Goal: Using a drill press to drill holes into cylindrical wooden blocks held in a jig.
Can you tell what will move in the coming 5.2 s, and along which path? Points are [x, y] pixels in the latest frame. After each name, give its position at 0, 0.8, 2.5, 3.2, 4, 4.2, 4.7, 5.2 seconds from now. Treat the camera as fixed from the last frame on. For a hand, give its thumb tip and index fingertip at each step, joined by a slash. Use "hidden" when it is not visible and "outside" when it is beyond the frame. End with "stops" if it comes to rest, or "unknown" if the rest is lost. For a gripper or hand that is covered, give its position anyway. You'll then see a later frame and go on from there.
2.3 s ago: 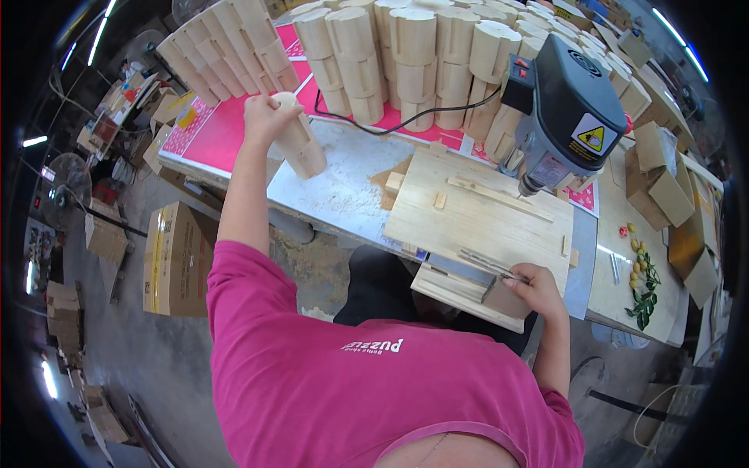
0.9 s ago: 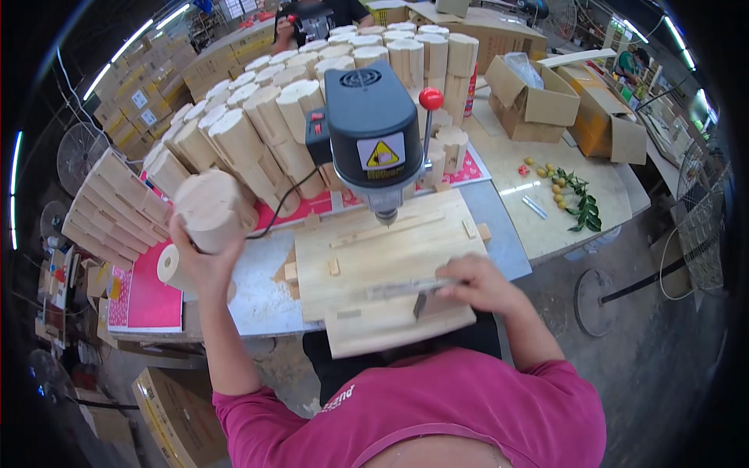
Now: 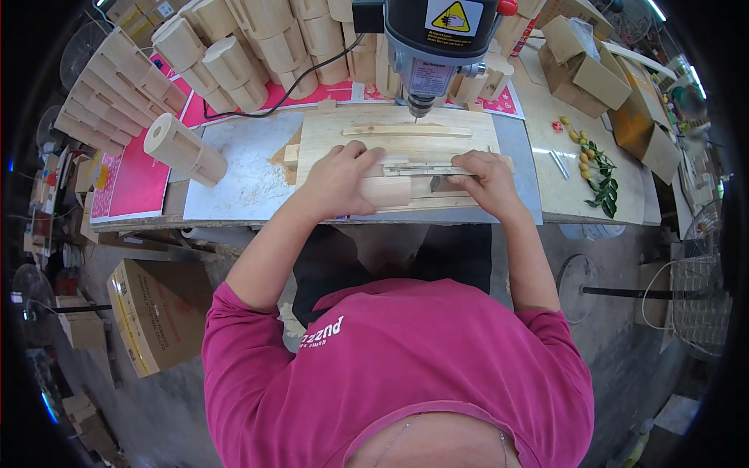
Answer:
cylindrical wooden block: [378, 187] [406, 164] [397, 142] [399, 142] [417, 141] stops
wooden jig with metal guide: [431, 187] [445, 173] [434, 148] [436, 149] [454, 149] [451, 150] [450, 149] [456, 146]
drill press lever with red knob: [507, 7] [507, 7] [499, 129] outside [504, 123] [480, 136] [517, 26] [506, 4]
left hand: [366, 206]/[379, 152] [391, 193]/[370, 154] [373, 170]/[365, 146] [376, 172]/[369, 147] [397, 169]/[387, 152] [396, 170]/[387, 150] stops
right hand: [453, 179]/[455, 165] [471, 170]/[487, 161] [487, 117]/[483, 119] outside/[496, 0] [489, 109]/[490, 120] [466, 130]/[466, 132] [498, 14]/[504, 31] [469, 143]/[473, 129]

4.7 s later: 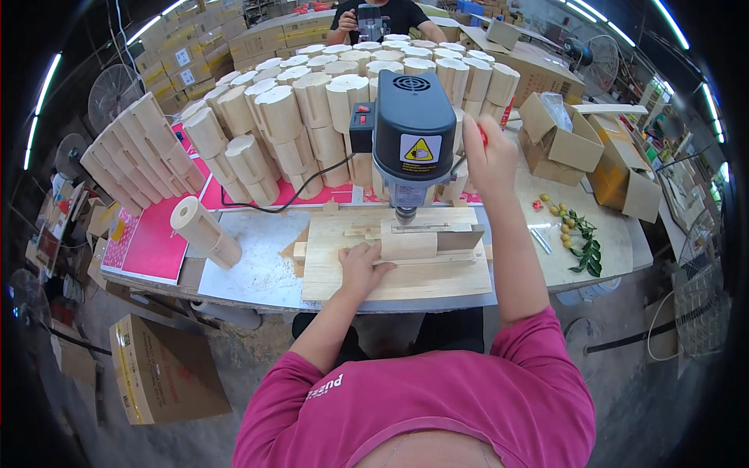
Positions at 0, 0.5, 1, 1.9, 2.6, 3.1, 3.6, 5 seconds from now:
cylindrical wooden block: [408, 241] [412, 238] [296, 278] [381, 280] [404, 252] [395, 239] stops
wooden jig with metal guide: [440, 245] [444, 242] [423, 318] [420, 282] [437, 258] [427, 244] stops
drill press lever with red knob: [481, 136] [472, 118] [472, 118] [472, 118] [472, 118] [472, 118] [472, 118] [456, 235]
left hand: [391, 266]/[384, 243] [394, 265]/[386, 244] [272, 268]/[279, 266] [361, 275]/[361, 276] [388, 278]/[378, 252] [380, 266]/[371, 242] stops
right hand: [467, 125]/[474, 138] [455, 238]/[459, 224] [442, 296]/[442, 296] [446, 277]/[445, 262] [451, 254]/[453, 236] [438, 240]/[441, 221] [439, 238]/[441, 217] [454, 228]/[450, 222]

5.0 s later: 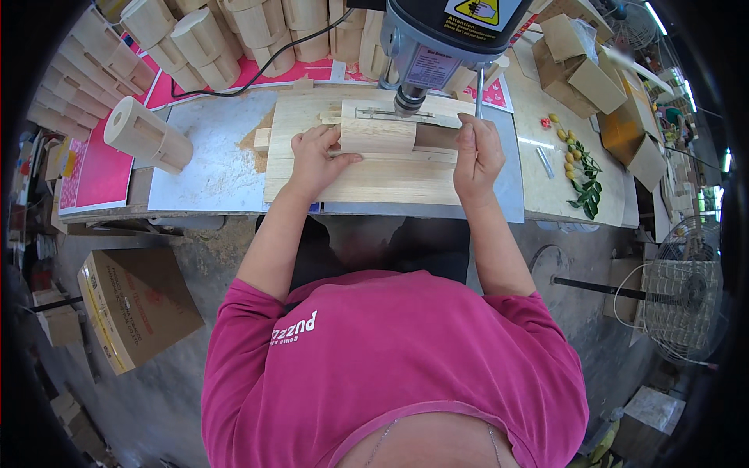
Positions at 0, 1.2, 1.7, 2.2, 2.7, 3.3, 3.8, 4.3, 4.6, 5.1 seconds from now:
cylindrical wooden block: [378, 129] [405, 131] [402, 130] [398, 151] [280, 209] [311, 211] [341, 210] [394, 163] [405, 144] [380, 127]
wooden jig with metal guide: [419, 139] [442, 140] [441, 140] [439, 162] [394, 235] [404, 226] [406, 221] [438, 176] [448, 159] [422, 139]
drill press lever with red knob: [477, 137] [478, 136] [547, 9] [535, 4] [535, 4] [535, 4] [535, 4] [535, 4] [537, 6] [540, 10]
left hand: [358, 160]/[348, 133] [382, 160]/[373, 134] [380, 160]/[372, 132] [371, 182]/[363, 158] [249, 194]/[251, 209] [278, 197]/[286, 206] [308, 189]/[313, 204] [370, 200]/[358, 159] [378, 178]/[367, 140] [357, 162]/[347, 130]
right hand: [469, 126]/[465, 118] [460, 125]/[458, 119] outside/[520, 3] [456, 155]/[458, 139] [419, 224]/[425, 213] [458, 218]/[460, 197] [458, 215]/[460, 193] [458, 172]/[476, 144] [462, 160]/[487, 135] [475, 141]/[481, 108]

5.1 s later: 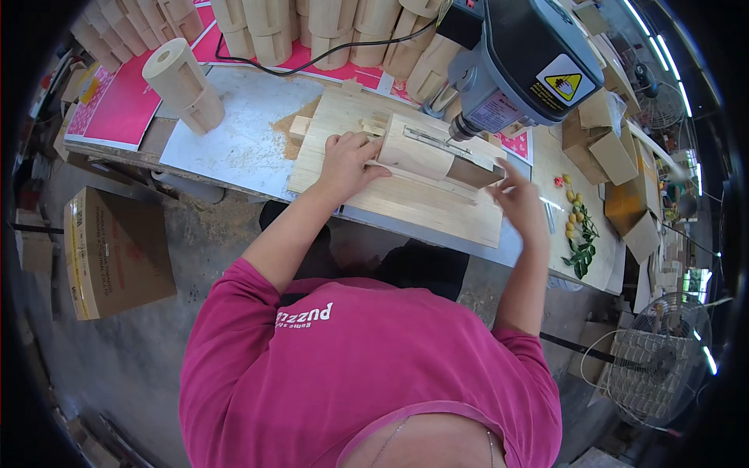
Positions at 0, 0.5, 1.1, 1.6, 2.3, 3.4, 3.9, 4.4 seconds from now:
cylindrical wooden block: [417, 149] [419, 150] [419, 149] [430, 151] [441, 155] [439, 155] [304, 199] [262, 158]
wooden jig with metal guide: [452, 171] [453, 171] [452, 170] [463, 172] [475, 177] [472, 177] [417, 260] [407, 245]
drill press lever with red knob: [598, 91] [599, 94] [513, 185] [604, 105] [541, 184] [594, 83] stops
left hand: [385, 175]/[385, 142] [387, 175]/[387, 141] [386, 173]/[386, 139] [398, 176]/[397, 144] [408, 179]/[409, 148] [408, 177]/[405, 148] [281, 181]/[286, 174] [224, 147]/[268, 139]
right hand: [498, 185]/[510, 156] [592, 69]/[588, 68] [507, 169]/[501, 164] [597, 85]/[591, 89] [536, 166]/[527, 162] [503, 151]/[505, 136] [455, 236]/[452, 235] [450, 230]/[451, 225]

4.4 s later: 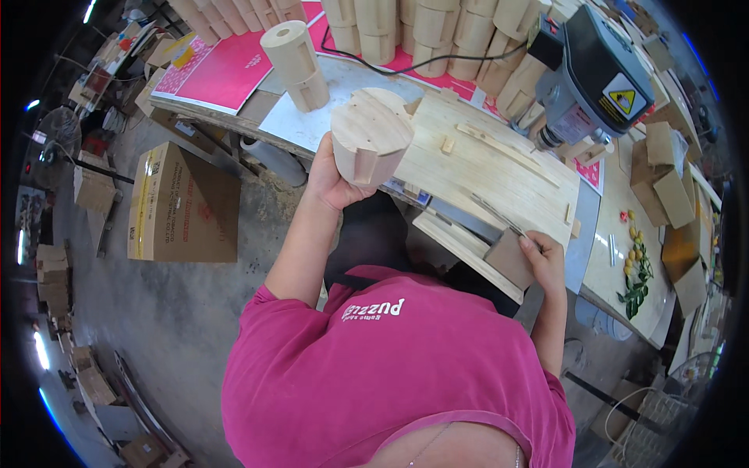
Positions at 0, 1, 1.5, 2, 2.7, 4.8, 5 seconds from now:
cylindrical wooden block: [371, 137] [276, 15] [277, 15] [284, 10] stops
cylindrical wooden block: [374, 15] [374, 15] [374, 15] [374, 15] [379, 11] [488, 193] [502, 178]
wooden jig with metal guide: [481, 248] [484, 247] [484, 247] [484, 245] [484, 245] [516, 218] [528, 206]
left hand: [337, 122]/[378, 123] outside outside/[270, 1] outside [382, 25]/[356, 11] [467, 228]/[461, 178] [477, 208]/[472, 162]
right hand: [522, 239]/[523, 237] [517, 238]/[518, 238] [517, 238]/[519, 237] [517, 238]/[518, 239] [513, 240]/[516, 237] [527, 234]/[553, 224] [530, 224]/[563, 218]

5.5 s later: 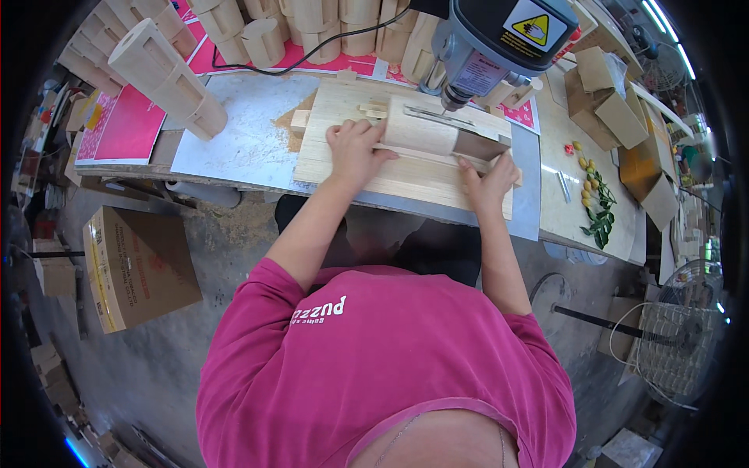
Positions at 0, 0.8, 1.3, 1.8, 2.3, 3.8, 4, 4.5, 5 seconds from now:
cylindrical wooden block: [421, 128] [413, 126] [414, 126] [413, 128] [438, 131] [437, 131] [424, 163] [320, 204] [365, 207]
wooden jig with metal guide: [459, 145] [449, 142] [450, 144] [449, 144] [472, 148] [472, 148] [462, 184] [426, 247] [425, 225]
drill press lever with red knob: [575, 34] [574, 37] [535, 141] [527, 145] [576, 29] hidden hidden hidden hidden
left hand: [394, 157]/[386, 121] [382, 154]/[377, 125] [383, 154]/[378, 125] [383, 155]/[378, 125] [407, 156]/[403, 128] [412, 157]/[406, 131] [394, 177]/[389, 157] [291, 171]/[297, 179] [340, 185]/[343, 194]
right hand: [462, 162]/[504, 149] [567, 7]/[562, 24] [528, 128]/[521, 121] [520, 129]/[517, 129] [561, 10]/[557, 25] [509, 112]/[512, 101] [493, 178]/[496, 166] [462, 237]/[466, 223] [475, 229]/[478, 211]

